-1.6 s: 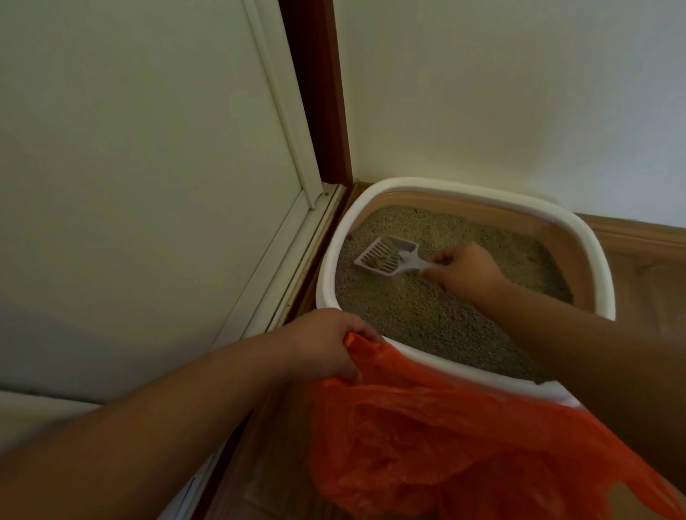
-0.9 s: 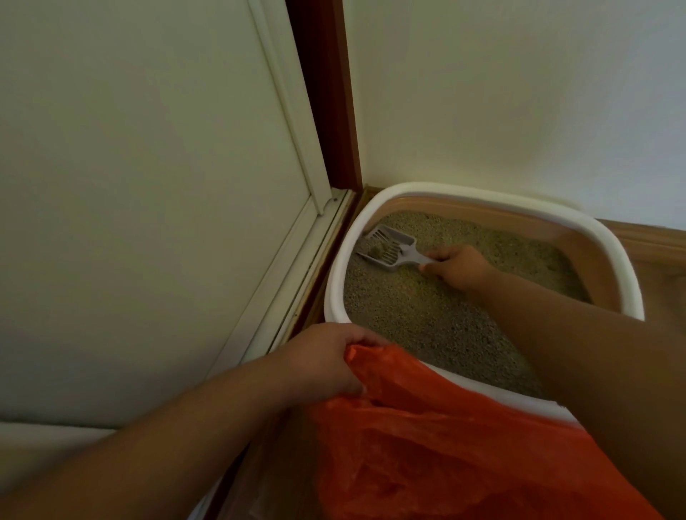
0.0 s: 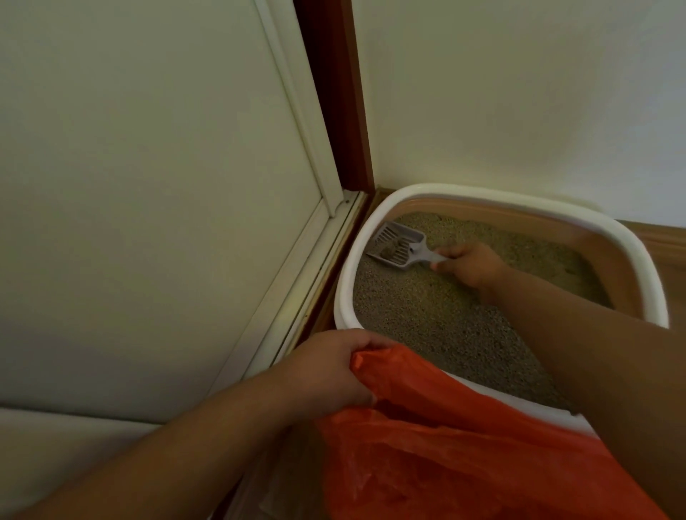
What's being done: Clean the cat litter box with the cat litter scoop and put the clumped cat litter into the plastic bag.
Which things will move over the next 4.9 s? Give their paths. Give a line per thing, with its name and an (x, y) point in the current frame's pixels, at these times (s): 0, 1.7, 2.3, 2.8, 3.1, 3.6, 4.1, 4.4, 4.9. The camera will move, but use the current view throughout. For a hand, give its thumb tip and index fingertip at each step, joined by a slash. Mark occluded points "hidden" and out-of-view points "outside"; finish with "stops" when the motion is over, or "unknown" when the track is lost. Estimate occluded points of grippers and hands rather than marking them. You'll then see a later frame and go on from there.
grey slotted litter scoop: (407, 248) (566, 274) (528, 274) (556, 248) (547, 263) (514, 309) (487, 388) (477, 373) (520, 284)
red plastic bag: (466, 450) (484, 458) (474, 460) (502, 474) (504, 485) (504, 488) (504, 492) (503, 491) (500, 482)
left hand: (372, 399)/(398, 339) (433, 373)/(449, 303) (420, 377)/(436, 303) (406, 382)/(431, 292) (402, 404)/(419, 290) (398, 406)/(409, 282) (389, 398)/(406, 287) (389, 399)/(405, 286) (382, 394)/(400, 287)
right hand: (435, 266)/(435, 254) (562, 298)/(558, 301) (535, 307)/(530, 300) (603, 287)/(596, 267) (598, 303)/(594, 281) (590, 337)/(570, 306) (545, 380)/(514, 358) (549, 373)/(513, 349) (563, 303)/(557, 284)

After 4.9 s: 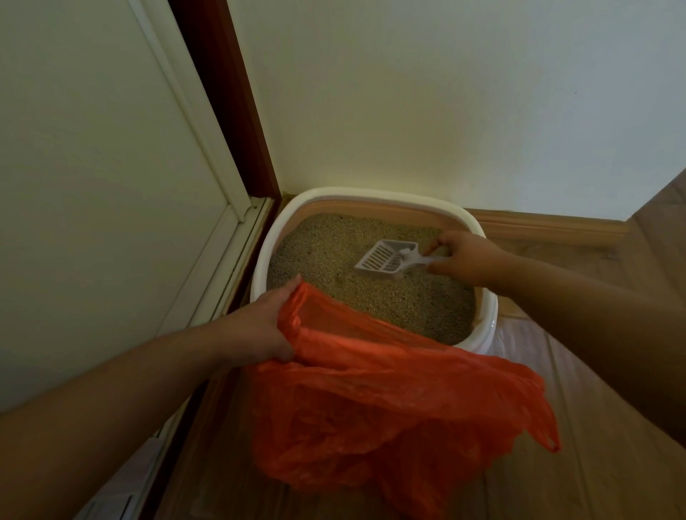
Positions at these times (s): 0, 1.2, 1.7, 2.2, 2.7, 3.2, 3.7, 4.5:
grey slotted litter scoop: (399, 258) (371, 274) (334, 265) (323, 240) (368, 248) (422, 224) (417, 243) (380, 331)
red plastic bag: (391, 405) (388, 397) (359, 399) (355, 383) (391, 387) (388, 395) (387, 402) (392, 408)
left hand: (294, 359)/(303, 270) (294, 351)/(308, 274) (287, 358)/(300, 278) (281, 355)/(290, 274) (293, 352)/(302, 272) (315, 346)/(329, 261) (306, 336)/(338, 301) (308, 376)/(308, 261)
right hand: (428, 268)/(423, 255) (389, 274)/(389, 276) (347, 272)/(345, 265) (340, 251)/(340, 238) (398, 265)/(393, 248) (458, 248)/(450, 225) (463, 263)/(454, 242) (423, 311)/(397, 304)

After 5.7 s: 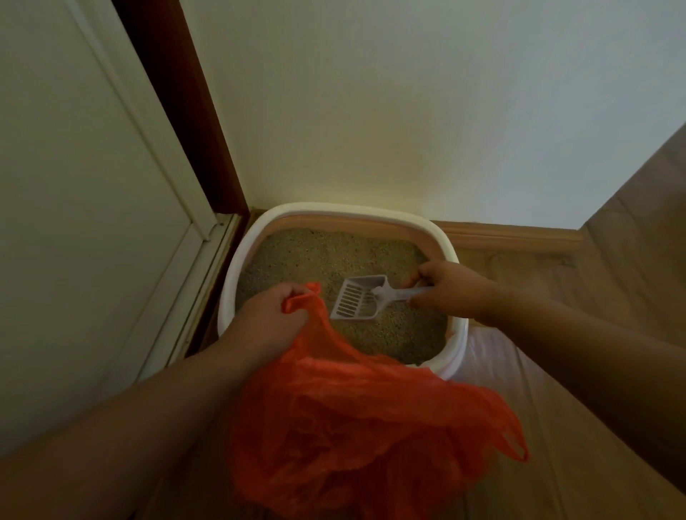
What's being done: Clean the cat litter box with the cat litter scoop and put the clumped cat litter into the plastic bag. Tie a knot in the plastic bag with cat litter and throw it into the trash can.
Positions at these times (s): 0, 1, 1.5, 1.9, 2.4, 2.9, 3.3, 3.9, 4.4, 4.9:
grey slotted litter scoop: (374, 297) (419, 314) stops
red plastic bag: (359, 418) (391, 480) (464, 484) (479, 493) (473, 494) (513, 466) (519, 362) (437, 356) (438, 362) (505, 395)
left hand: (308, 305)/(314, 291) (377, 292)/(366, 315) (430, 252)/(456, 211) (454, 278)/(520, 191) (466, 211)/(515, 245) (503, 332)/(522, 338) (459, 133)/(465, 140) (380, 211)/(414, 184) (398, 120)/(424, 165) (620, 315)/(460, 208)
right hand: (408, 300)/(405, 289) (485, 364)/(477, 346) (490, 357)/(477, 311) (445, 363)/(426, 321) (471, 353)/(453, 346) (546, 293)/(519, 283) (528, 336)/(525, 275) (562, 282)/(567, 252) (535, 293)/(508, 287) (547, 351)/(553, 279)

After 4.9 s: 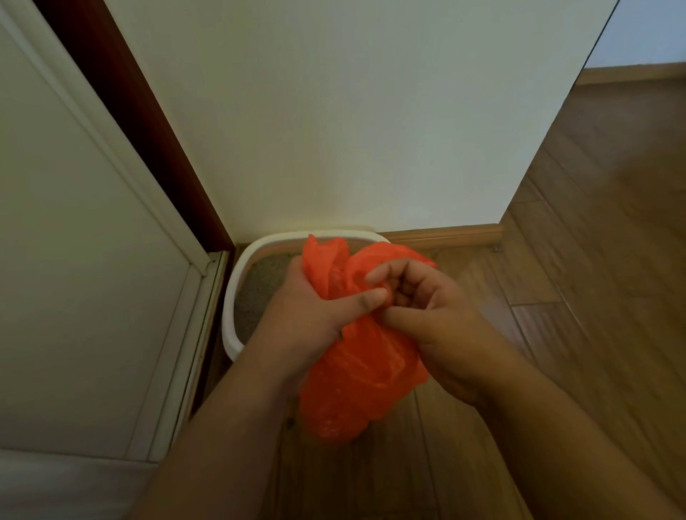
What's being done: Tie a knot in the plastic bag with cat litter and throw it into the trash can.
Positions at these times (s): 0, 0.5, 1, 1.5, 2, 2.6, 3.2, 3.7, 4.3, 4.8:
red plastic bag: (359, 338) (352, 341) (375, 339) (368, 348) (365, 340) (381, 360) (368, 365) (381, 343) (368, 354) (377, 347)
left hand: (390, 297)/(343, 251) (358, 305)/(352, 263) (382, 263)/(401, 301) (349, 247)/(359, 251) (316, 286)/(328, 257) (321, 247)/(367, 262) (375, 275)/(384, 256) (396, 285)/(388, 236) (378, 270)/(380, 247) (361, 262)/(367, 257)
right hand: (379, 316)/(366, 285) (421, 267)/(412, 259) (398, 261)/(405, 238) (365, 308)/(356, 315) (417, 277)/(406, 264) (418, 279)/(424, 271) (366, 284)/(346, 283) (397, 255)/(399, 252) (385, 288)/(380, 261) (391, 286)/(382, 280)

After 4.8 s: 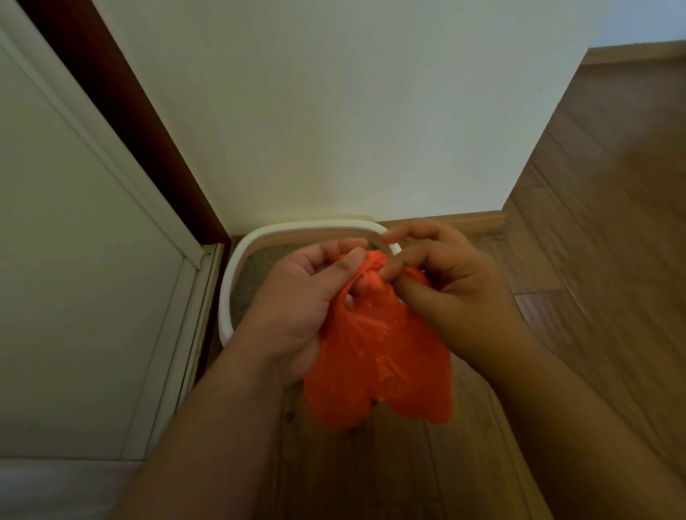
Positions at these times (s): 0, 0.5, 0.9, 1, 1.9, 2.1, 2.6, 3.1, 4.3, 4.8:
red plastic bag: (377, 343) (376, 341) (374, 337) (364, 338) (366, 337) (370, 339) (365, 331) (373, 320) (386, 356) (370, 353)
left hand: (359, 253)/(366, 247) (353, 257)/(361, 235) (362, 256)/(366, 234) (353, 255)/(355, 231) (343, 253)/(347, 241) (338, 248)/(339, 236) (341, 252)/(352, 241) (281, 256)/(274, 251) (352, 286)/(362, 244) (324, 246)/(343, 259)
right hand: (392, 278)/(381, 272) (405, 241)/(392, 254) (407, 232)/(398, 257) (392, 247)/(386, 245) (442, 222)/(397, 206) (400, 251)/(400, 222) (439, 221)/(420, 265) (476, 224)/(484, 256) (413, 254)/(389, 234) (414, 253)/(397, 242)

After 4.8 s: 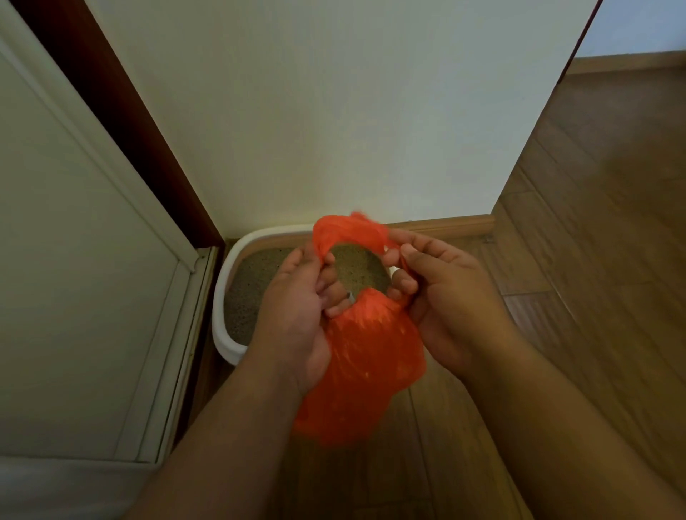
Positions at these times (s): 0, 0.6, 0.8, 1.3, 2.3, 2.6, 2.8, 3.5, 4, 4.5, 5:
red plastic bag: (359, 348) (355, 353) (355, 356) (353, 352) (361, 342) (352, 341) (351, 346) (354, 333) (346, 347) (349, 332) (330, 350)
left hand: (315, 246)/(333, 258) (349, 245)/(369, 243) (370, 259)/(369, 221) (377, 272)/(378, 272) (364, 256)/(371, 245) (359, 245)/(361, 244) (356, 244)/(358, 247) (337, 253)/(351, 248) (337, 253)/(350, 248) (327, 251)/(341, 244) (300, 246)/(318, 245)
right hand: (401, 253)/(385, 242) (375, 257)/(349, 264) (375, 253)/(350, 268) (389, 237)/(366, 249) (366, 276)/(364, 265) (379, 271)/(364, 266) (369, 295)/(352, 262) (383, 262)/(378, 261) (383, 245)/(372, 265) (423, 240)/(399, 249) (361, 292)/(372, 282)

